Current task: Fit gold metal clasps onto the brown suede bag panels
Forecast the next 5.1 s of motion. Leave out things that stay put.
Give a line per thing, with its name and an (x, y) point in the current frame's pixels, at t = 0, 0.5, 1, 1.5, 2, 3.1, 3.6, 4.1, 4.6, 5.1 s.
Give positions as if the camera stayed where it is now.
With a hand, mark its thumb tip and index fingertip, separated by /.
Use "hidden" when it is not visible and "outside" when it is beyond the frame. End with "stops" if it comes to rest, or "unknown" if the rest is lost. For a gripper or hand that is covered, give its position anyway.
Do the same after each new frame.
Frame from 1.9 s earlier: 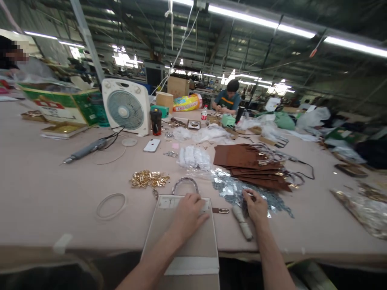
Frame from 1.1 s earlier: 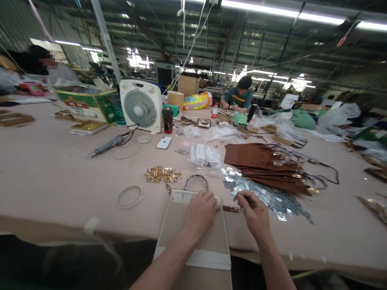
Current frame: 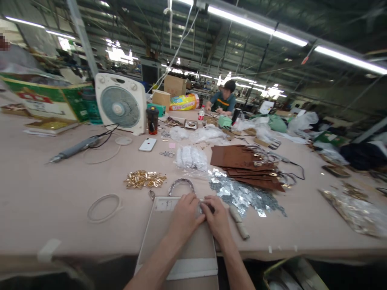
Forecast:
small silver metal plate: hidden hidden (243, 199) (247, 200) (252, 204) (182, 206) (177, 208) (177, 209) (178, 210) (180, 206)
left hand: (202, 213)/(202, 204) (206, 210)/(203, 201) (205, 211)/(203, 201) (205, 211)/(203, 202) (204, 212)/(203, 202) (183, 218)/(181, 202) (182, 217)/(179, 201) (182, 215)/(179, 201) (183, 217)/(181, 203) (183, 212)/(181, 200)
right hand: (203, 204)/(201, 204) (252, 198)/(249, 194) (242, 200)/(239, 195) (247, 199)/(246, 196) (252, 206)/(250, 201) (183, 206)/(182, 208) (178, 205)/(175, 207) (179, 207)/(177, 210) (181, 210)/(175, 212) (186, 209)/(182, 201)

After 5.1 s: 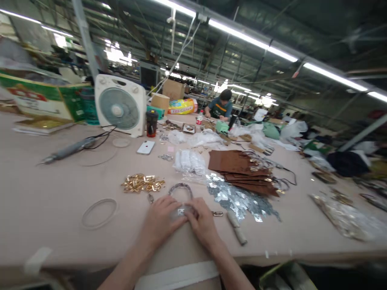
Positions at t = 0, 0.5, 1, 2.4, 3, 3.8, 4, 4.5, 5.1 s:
small silver metal plate: hidden hidden (244, 204) hidden (157, 215) (156, 218) (160, 213) stops
grey wrapped hand tool: (236, 228) (236, 228) (236, 228) (236, 228) (236, 228) (236, 228) (236, 228) (235, 220) (213, 198)
left hand: (184, 216)/(183, 204) (187, 214)/(185, 203) (178, 212)/(175, 198) (159, 223)/(160, 220) (164, 228)/(161, 210) (159, 225)/(161, 211) (163, 224)/(162, 208) (197, 239)/(203, 219) (203, 232)/(206, 223)
right hand: (188, 213)/(184, 206) (250, 203)/(248, 198) (244, 205)/(243, 201) unknown

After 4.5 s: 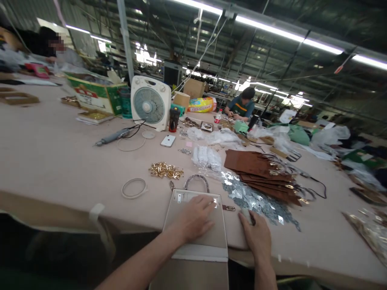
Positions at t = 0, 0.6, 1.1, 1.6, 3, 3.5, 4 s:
grey wrapped hand tool: (247, 217) (226, 192) (222, 193) (221, 195) (227, 196) (222, 196) (222, 201)
left hand: (211, 224)/(218, 208) (216, 220)/(220, 213) (217, 218)/(217, 214) (215, 217)/(216, 204) (220, 221)/(215, 198) (220, 220)/(215, 198) (198, 206)/(199, 191)
right hand: (242, 214)/(248, 213) (236, 180)/(231, 181) (229, 178)/(225, 185) (219, 187)/(218, 196) (235, 184)/(229, 192) (229, 183)/(226, 194) (230, 190)/(225, 198)

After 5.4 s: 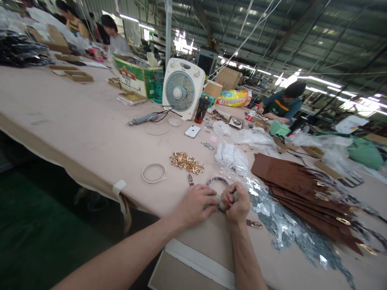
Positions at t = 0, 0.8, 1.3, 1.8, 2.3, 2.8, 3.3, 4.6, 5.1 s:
grey wrapped hand tool: (229, 201) (231, 194) (229, 192) (226, 192) (228, 202) (228, 194) (227, 194) (224, 189) (225, 198)
left hand: (217, 209)/(219, 207) (219, 205)/(220, 199) (218, 202)/(219, 199) (217, 201)/(218, 199) (221, 211)/(221, 198) (219, 213)/(221, 198) (220, 216)/(221, 198) (219, 207)/(220, 195) (220, 211)/(219, 197)
right hand: (239, 185)/(232, 193) (240, 178)/(234, 186) (238, 176)/(233, 184) (226, 181)/(222, 193) (234, 196)/(228, 205) (237, 180)/(231, 190) (234, 177)/(229, 188) (229, 170)/(226, 181) (229, 181)/(227, 193)

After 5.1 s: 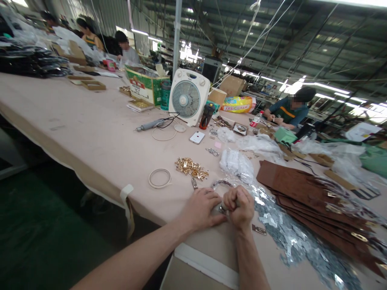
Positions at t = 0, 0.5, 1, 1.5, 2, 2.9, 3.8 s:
grey wrapped hand tool: (232, 205) (229, 203) (226, 200) (236, 206) (233, 208) (212, 188) (204, 190)
left hand: (226, 219)/(225, 205) (223, 219)/(222, 206) (224, 220)/(223, 205) (227, 223)/(225, 204) (224, 224)/(221, 197) (199, 208)/(203, 199) (198, 206)/(203, 198)

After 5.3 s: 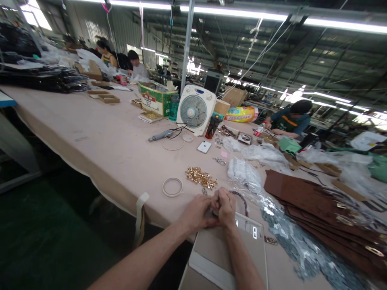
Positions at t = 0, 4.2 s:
long cream tape strip: (140, 218) (128, 247)
left hand: (220, 226)/(218, 212) (120, 273)/(109, 289)

